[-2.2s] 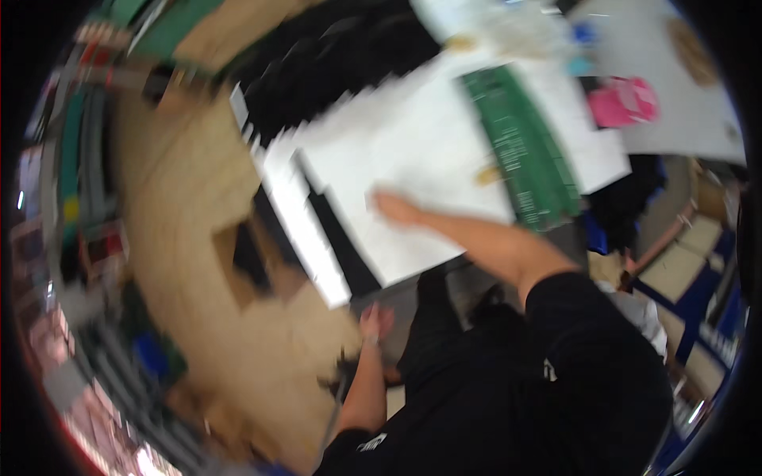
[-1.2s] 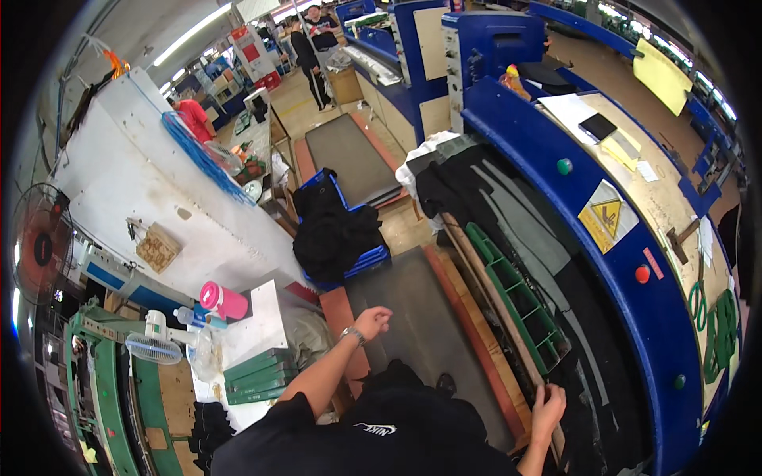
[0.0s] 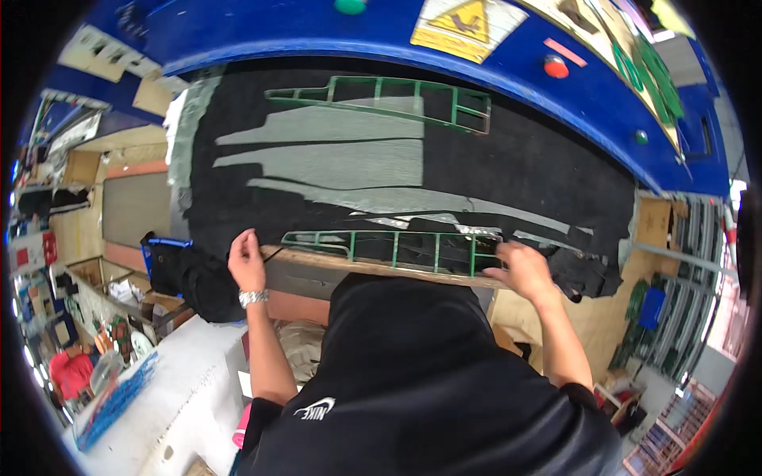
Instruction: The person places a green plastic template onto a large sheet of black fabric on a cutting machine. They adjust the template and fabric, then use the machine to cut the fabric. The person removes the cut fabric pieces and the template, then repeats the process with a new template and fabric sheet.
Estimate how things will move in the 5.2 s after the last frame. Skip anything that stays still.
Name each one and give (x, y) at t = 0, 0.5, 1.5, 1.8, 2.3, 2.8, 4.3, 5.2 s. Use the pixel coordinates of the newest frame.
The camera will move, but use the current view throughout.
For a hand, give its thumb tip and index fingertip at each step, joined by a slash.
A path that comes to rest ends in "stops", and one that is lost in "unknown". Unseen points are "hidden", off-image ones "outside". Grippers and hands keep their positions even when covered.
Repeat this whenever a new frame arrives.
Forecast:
green ladder-shaped cutting die: (405, 251) (422, 250) (563, 238) (641, 206) (576, 151) (462, 269) stops
green ladder-shaped cutting die: (391, 98) (391, 98) (391, 98) (391, 98) (391, 98) (391, 98) (489, 160) (484, 174)
left hand: (251, 236)/(251, 231) (239, 229)/(240, 225) (564, 211)/(551, 220) (623, 207)/(617, 206) (566, 169)/(561, 162) (413, 131)/(424, 86) (444, 167)/(397, 169) (394, 193)/(386, 182)
right hand: (488, 275)/(499, 257) (449, 291)/(457, 290) (568, 251)/(570, 248) (622, 220)/(623, 213) (540, 239)/(588, 191) (485, 292)/(484, 255) (537, 193)/(538, 159) (572, 199)/(588, 182)

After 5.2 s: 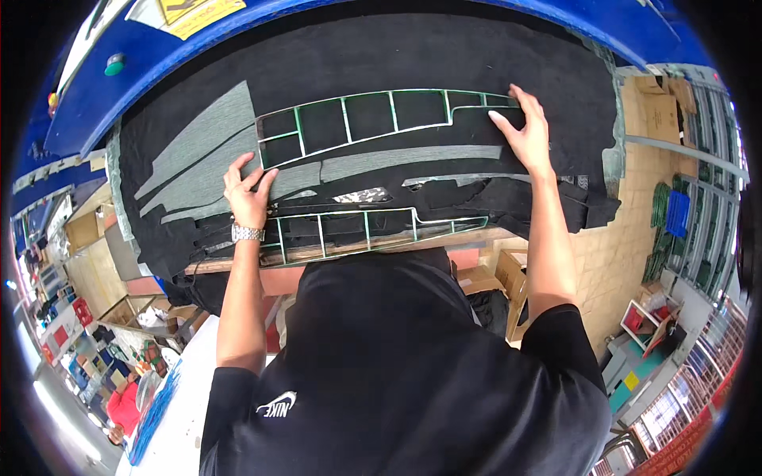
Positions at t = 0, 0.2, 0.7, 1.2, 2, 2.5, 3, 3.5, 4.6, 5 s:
green ladder-shaped cutting die: (363, 231) (363, 231) (363, 231) (363, 231) (363, 231) (363, 231) (363, 231) (363, 231) (424, 199) (375, 111)
green ladder-shaped cutting die: (375, 115) (372, 114) (374, 122) (370, 111) (368, 112) (372, 111) (377, 113) (370, 114) (376, 153) (376, 214)
left hand: (272, 174)/(263, 166) (271, 174)/(262, 166) (271, 176)/(262, 171) (274, 175)/(265, 170) (271, 175)/(262, 171) (280, 170)/(247, 135) (321, 154)/(316, 95) (326, 153)/(320, 94) (325, 201)/(317, 146) (330, 246)/(333, 194)
right hand: (484, 110)/(502, 82) (494, 112)/(506, 94) (497, 122)/(508, 105) (495, 100)/(505, 84) (492, 104)/(503, 86) (500, 139)/(517, 115) (433, 150)/(433, 141) (417, 161)/(418, 151) (505, 222)/(508, 164) (446, 129)/(441, 82)

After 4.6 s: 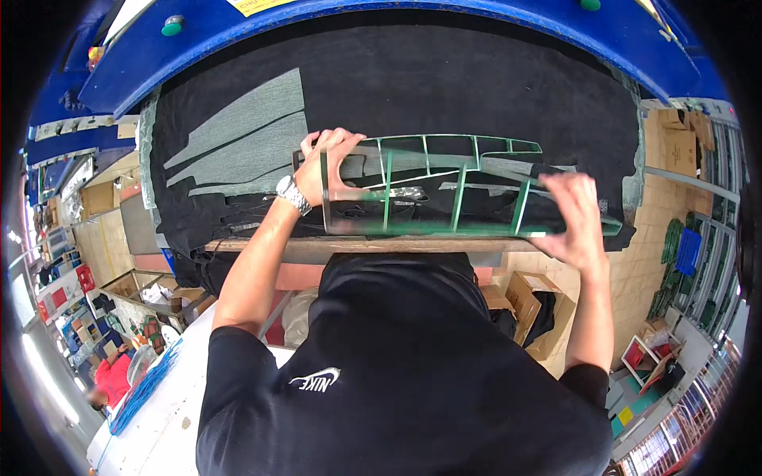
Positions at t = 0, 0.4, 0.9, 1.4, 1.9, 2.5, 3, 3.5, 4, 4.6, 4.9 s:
green ladder-shaped cutting die: (462, 200) (421, 115) (405, 118) (413, 120) stops
green ladder-shaped cutting die: (414, 156) (407, 215) (408, 218) (408, 218) (408, 218) (408, 218) (407, 224) (416, 76) (414, 82) (410, 89) (414, 89)
left hand: (362, 194)/(361, 141) (360, 239)/(371, 189) (326, 164)/(307, 145) (317, 164)/(303, 154) (314, 166)/(301, 159) (337, 221)/(325, 176) (341, 250)/(344, 192) (318, 109)/(280, 68) (320, 121)/(305, 105) (315, 126)/(306, 117) (305, 126)/(296, 119)
right hand: (532, 231)/(540, 175) (483, 140)/(484, 96) (462, 138)/(456, 95) (532, 138)/(545, 118) (531, 140)/(543, 124) (545, 156)/(557, 140) (459, 246)/(460, 202) (490, 113)/(495, 66) (478, 106)/(476, 65) (477, 107)/(471, 66) (501, 86)/(500, 64)

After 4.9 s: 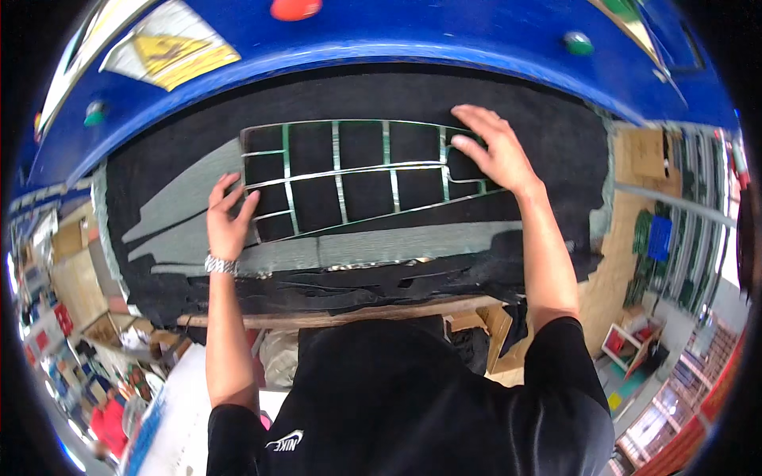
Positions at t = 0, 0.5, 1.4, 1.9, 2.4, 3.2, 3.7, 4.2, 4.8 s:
green ladder-shaped cutting die: (363, 195) (363, 195) (363, 195) (363, 195) (363, 195) (363, 195) (363, 195) (363, 230) (395, 327)
green ladder-shaped cutting die: (367, 145) (376, 140) (377, 144) (366, 191) stops
large black fabric sheet: (357, 208) (357, 208) (357, 208) (348, 183) (320, 170) (309, 150) (336, 214) (336, 278) (336, 278)
wood-edged sliding cutting tray: (351, 314) (351, 314) (351, 314) (348, 281) (326, 217) (314, 186) (328, 257) (327, 319) (327, 319)
left hand: (254, 196)/(245, 187) (240, 194)/(237, 182) (235, 191)/(229, 181) (317, 287)/(310, 275) (326, 251)/(311, 231) (333, 207)/(316, 182) (317, 268)/(308, 254) (236, 231)/(253, 231) (285, 239)/(269, 235)
right hand: (463, 141)/(463, 114) (508, 154)/(507, 143) (507, 159)/(506, 149) (544, 184)/(542, 172) (493, 186)/(490, 190) (430, 221)/(448, 201) (425, 280)/(440, 266) (365, 262)/(366, 261) (418, 355)/(418, 353)

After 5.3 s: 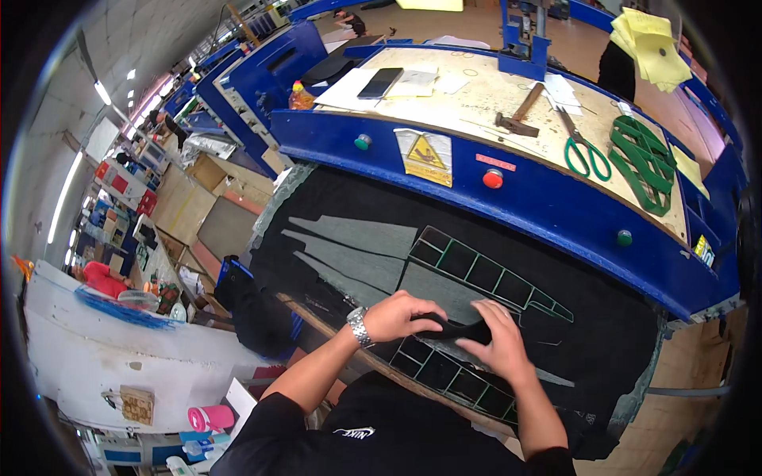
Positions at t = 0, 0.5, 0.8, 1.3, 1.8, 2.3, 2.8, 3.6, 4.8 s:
green ladder-shaped cutting die: (488, 274) (488, 274) (488, 274) (493, 272) (502, 302) (504, 347) stops
long tapered black fabric piece: (458, 330) (344, 308) (331, 304) (339, 280) (339, 280) (339, 280) (339, 280) (336, 296) (259, 470)
long tapered black fabric piece: hidden hidden hidden hidden (473, 262) (519, 288) (350, 296) (310, 284) outside
left hand: (435, 325)/(438, 314) (297, 288)/(302, 286) (294, 321)/(298, 323) (291, 307)/(293, 304) (440, 252)/(429, 238) (457, 279)/(460, 266) (293, 293)/(296, 291) (295, 334)/(297, 331) (302, 409)/(279, 392)
right hand: (463, 344)/(472, 313) (449, 336)/(449, 334) (411, 263)/(412, 261) (485, 290)/(494, 247) (511, 335)/(522, 285) (494, 337)/(524, 291) (450, 294)/(457, 301) (402, 233)/(407, 221) (244, 444)/(237, 444)

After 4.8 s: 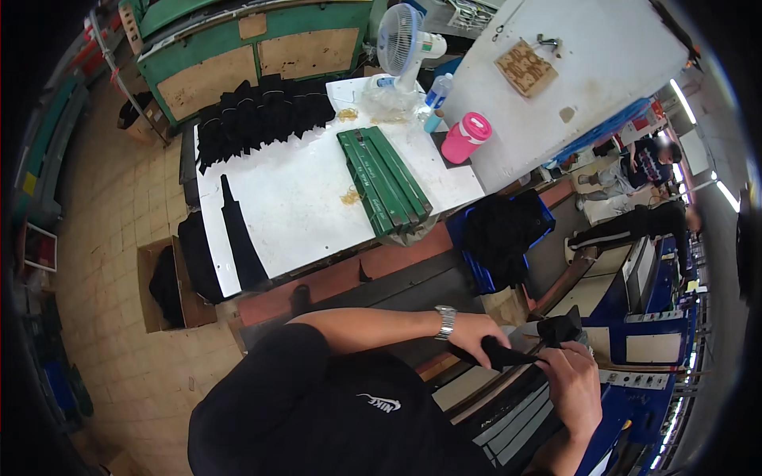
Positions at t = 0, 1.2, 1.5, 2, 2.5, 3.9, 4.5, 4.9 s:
green ladder-shaped cutting die: (408, 461) (408, 461) (408, 461) (408, 461) (408, 461) (380, 450) (434, 475) (469, 468)
green ladder-shaped cutting die: outside outside outside outside outside outside (520, 442) (513, 406)
long tapered black fabric piece: (506, 355) (257, 213) (264, 221) (280, 129) hidden hidden hidden hidden
long tapered black fabric piece: (506, 355) (250, 210) (261, 220) (280, 129) hidden hidden hidden hidden
left hand: (486, 368)/(509, 349) (296, 284)/(298, 281) (301, 280)/(308, 288) (236, 187)/(224, 152) (533, 453)/(609, 427) outside (500, 437)/(516, 422) (505, 418)/(510, 400)
right hand: (539, 364)/(545, 358) (273, 150)/(275, 147) (269, 156)/(267, 149) (382, 347)/(390, 337) (413, 438)/(422, 441) (372, 450)/(379, 450) outside (477, 475)/(468, 474)

